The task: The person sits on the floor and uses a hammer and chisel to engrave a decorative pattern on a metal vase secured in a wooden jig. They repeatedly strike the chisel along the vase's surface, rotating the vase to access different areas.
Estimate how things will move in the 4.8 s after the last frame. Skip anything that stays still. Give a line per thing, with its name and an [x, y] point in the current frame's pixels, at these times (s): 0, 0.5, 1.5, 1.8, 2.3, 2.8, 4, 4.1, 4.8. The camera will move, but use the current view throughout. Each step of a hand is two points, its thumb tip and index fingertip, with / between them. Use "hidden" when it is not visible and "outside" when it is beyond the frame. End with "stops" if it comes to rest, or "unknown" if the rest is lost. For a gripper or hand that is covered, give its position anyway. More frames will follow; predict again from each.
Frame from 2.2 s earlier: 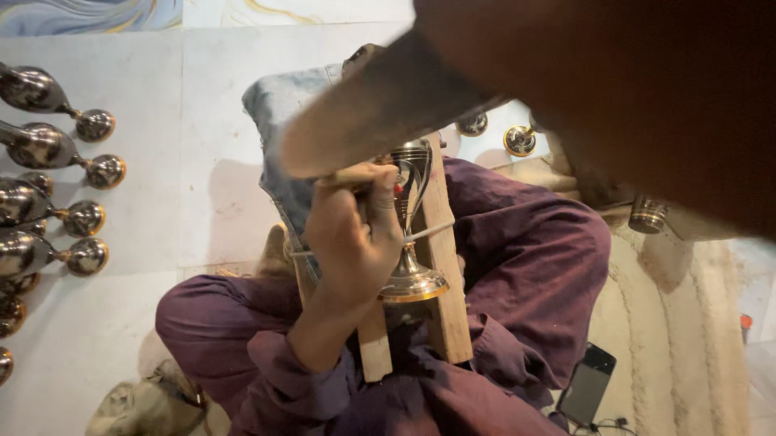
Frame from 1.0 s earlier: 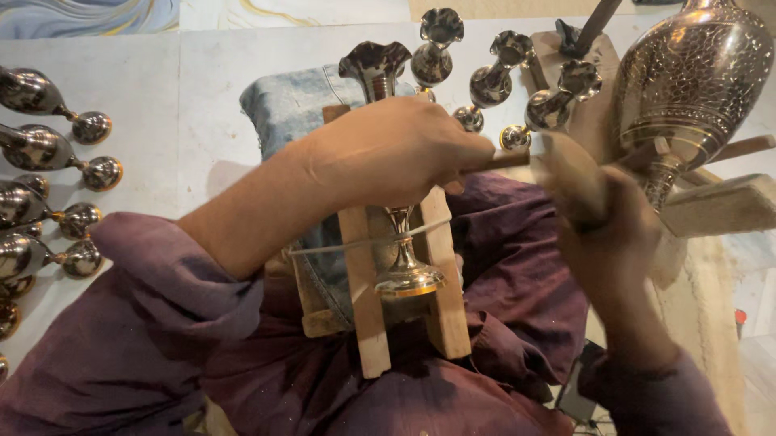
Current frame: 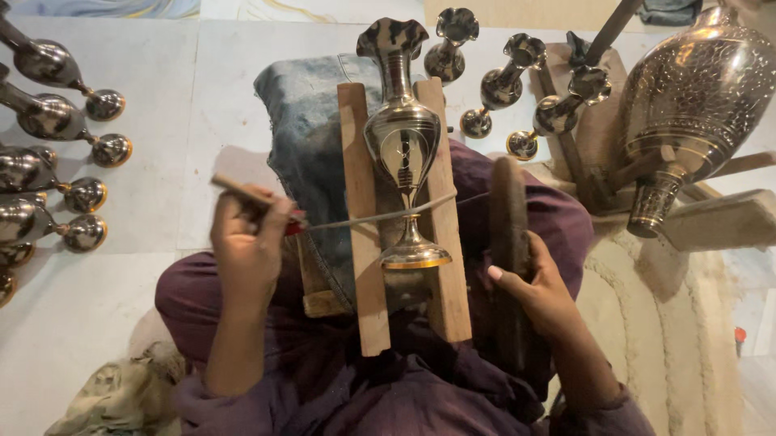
wooden mallet stick: [509, 254] [568, 174] [597, 93] [519, 73] [374, 125] [623, 81] [628, 150] [622, 141] [591, 63]
small engraving chisel: [257, 202] [432, 126] [389, 133] [363, 162] [400, 145] [437, 128] [499, 131] [497, 125] [401, 130]
left hand: [284, 200]/[272, 192] [442, 154]/[440, 102] [419, 144]/[410, 127] [396, 155]/[376, 160] [393, 169]/[390, 157] [448, 145]/[429, 130] [438, 137]/[480, 127] [437, 139]/[480, 121] [428, 147]/[411, 127]
right hand: [494, 272]/[505, 234] [571, 251]/[595, 167] [634, 165]/[650, 56] [619, 109]/[583, 22] [486, 68]/[475, 42] [650, 138]/[644, 61] [602, 180]/[647, 131] [600, 176]/[644, 122] [631, 115]/[636, 29]

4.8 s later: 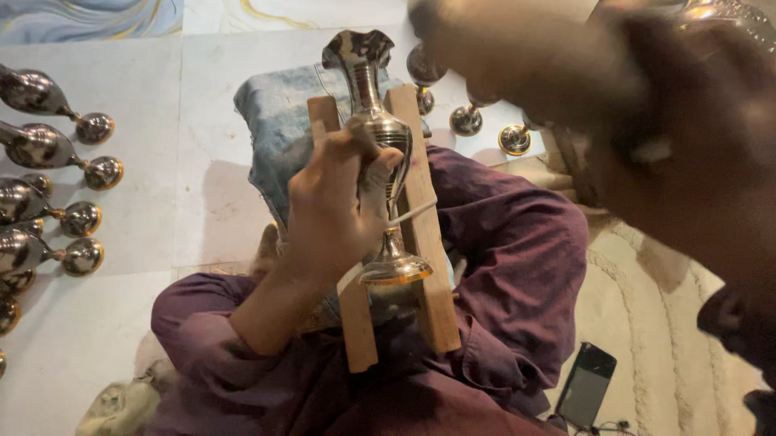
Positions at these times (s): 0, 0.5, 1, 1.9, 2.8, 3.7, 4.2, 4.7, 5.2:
wooden mallet stick: [552, 67] [523, 68] [638, 108] [495, 247] [547, 139] [402, 6] [294, 60] [316, 67] [523, 18]
small engraving chisel: [366, 145] [386, 147] [446, 135] [335, 169] [447, 120] [336, 118] [315, 158] [335, 146] [381, 97]
left hand: [396, 160]/[376, 143] [401, 173]/[389, 158] [424, 154]/[429, 135] [367, 167]/[356, 171] [402, 133]/[416, 120] [362, 135]/[343, 119] [351, 154]/[330, 156] [363, 142]/[344, 147] [387, 133]/[375, 99]
right hand: [599, 117]/[593, 30] [568, 90]/[577, 15] [596, 137]/[655, 75] [483, 309]/[461, 231] [560, 198]/[575, 124] [517, 17]/outside [414, 39]/outside [469, 22]/outside [602, 18]/outside

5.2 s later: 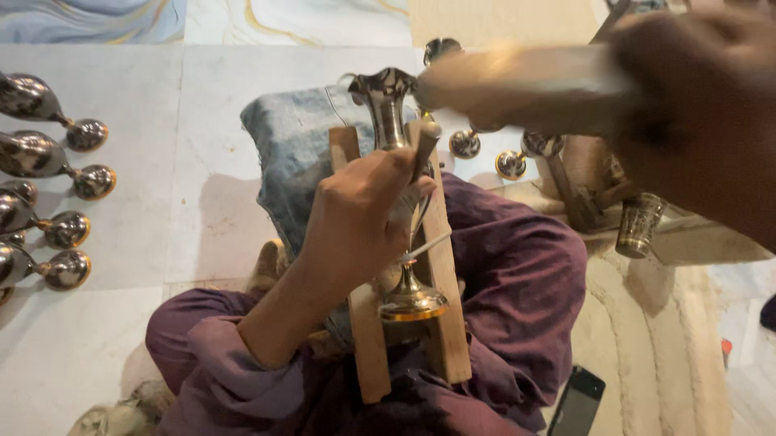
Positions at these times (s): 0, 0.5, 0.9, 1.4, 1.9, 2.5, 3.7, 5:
wooden mallet stick: [552, 91] [620, 111] [696, 85] [532, 83] [338, 97] [257, 158] [509, 62] [561, 235]
small engraving chisel: [422, 155] [421, 137] [457, 155] [399, 141] [344, 179] [339, 204] [396, 147] [468, 214]
left hand: [423, 186]/[417, 158] [427, 173]/[420, 129] [438, 185]/[446, 156] [409, 167]/[403, 139] [382, 181]/[363, 184] [372, 194]/[350, 201] [417, 172]/[399, 164] [406, 196]/[426, 203]
right hand: [623, 99]/[620, 60] [611, 169]/[647, 131] [590, 154]/[624, 138] [591, 93]/[615, 46] [509, 102]/[520, 49] [523, 114]/[530, 58] [581, 91]/[602, 19] [571, 247]/[597, 244]

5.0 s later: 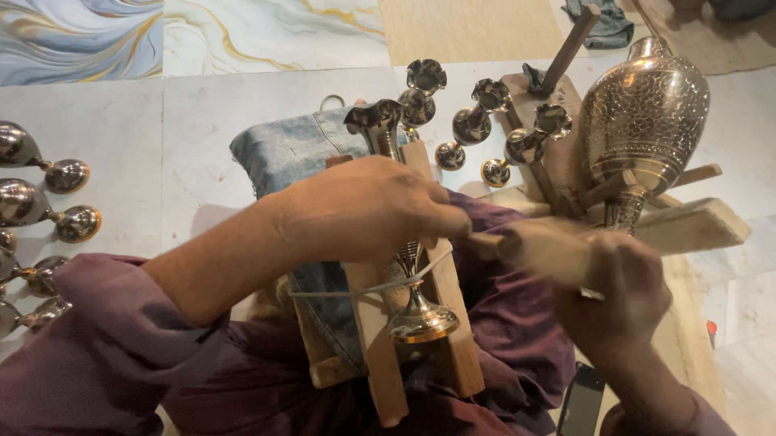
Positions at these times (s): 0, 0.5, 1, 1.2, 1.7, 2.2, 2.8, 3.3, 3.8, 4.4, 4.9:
wooden mallet stick: [558, 252] [559, 215] [666, 167] [649, 111] [467, 97] [316, 90] [494, 123] [547, 156] [592, 219] [485, 151] [331, 54]
small engraving chisel: [475, 241] [478, 198] [454, 193] [423, 183] [380, 177] [344, 188] [386, 180] [401, 199] [391, 192] [391, 188] [341, 181]
left hand: [416, 228]/[436, 233] [412, 197]/[437, 202] [402, 205]/[434, 191] [412, 203]/[429, 169] [388, 200]/[379, 180] [376, 200]/[361, 193] [399, 210]/[385, 188] [405, 211]/[412, 190] [398, 206]/[408, 195] [391, 196]/[398, 190] [365, 200]/[358, 188]
right hand: [567, 262]/[591, 259] [565, 258]/[590, 209] [583, 217]/[606, 185] [599, 184]/[640, 110] [571, 120]/[516, 64] [397, 98]/[304, 17] [554, 187]/[532, 91] [583, 198]/[597, 111] [577, 231]/[621, 173] [577, 185]/[553, 127] [485, 124]/[461, 86]

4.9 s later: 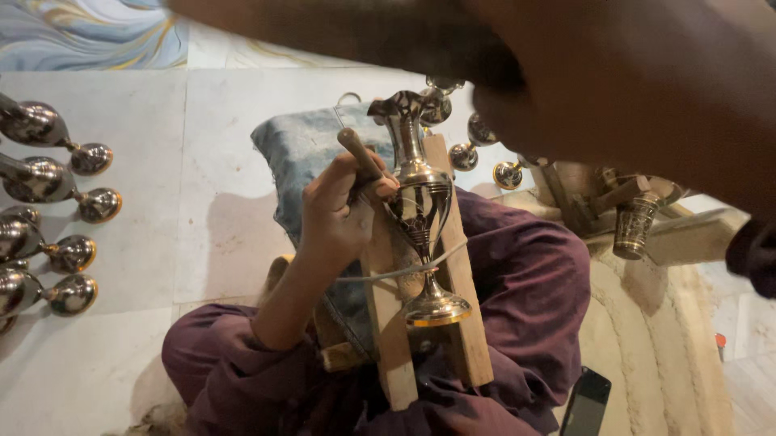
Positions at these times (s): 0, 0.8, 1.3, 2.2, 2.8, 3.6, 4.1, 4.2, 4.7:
wooden mallet stick: [364, 30] [397, 102] [494, 122] [621, 156] [549, 233] [574, 181] [609, 225] [576, 229] [626, 197]
small engraving chisel: [364, 160] [403, 177] [402, 176] [376, 173] [421, 205] [475, 198] [509, 207] [510, 211] [494, 205]
left hand: [387, 180]/[380, 167] [407, 200]/[407, 184] [411, 199]/[405, 182] [398, 186]/[396, 173] [447, 215]/[428, 203] [468, 221]/[475, 190] [462, 212]/[483, 204] stops
right hand: [512, 106]/[490, 67] [516, 143]/[524, 105] [585, 144]/[591, 100] [586, 210]/[633, 162] [567, 261]/[575, 236] [620, 219]/[658, 171] [580, 251]/[605, 239] [569, 256]/[593, 239] [601, 223]/[635, 204]

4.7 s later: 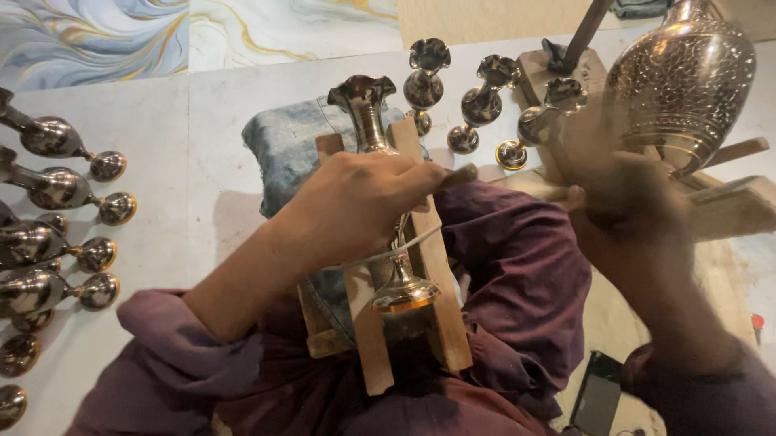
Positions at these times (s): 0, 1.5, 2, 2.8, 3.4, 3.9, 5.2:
wooden mallet stick: [600, 163] [606, 146] [640, 167] [498, 122] [429, 60] [606, 61] [550, 60]
small engraving chisel: [446, 182] [458, 174] [467, 168] [386, 168] [358, 149] [427, 145] [387, 131]
left hand: [414, 192]/[435, 181] [425, 188]/[427, 180] [414, 178]/[432, 175] [392, 182]/[381, 166] [386, 165]/[365, 161] [429, 161]/[415, 149] [394, 158]/[385, 133]
right hand: [574, 194]/[611, 171] [567, 174]/[600, 149] [567, 198]/[587, 194] [575, 142]/[583, 68] [537, 74]/[540, 34] [589, 129]/[625, 96] [564, 94]/[587, 28]

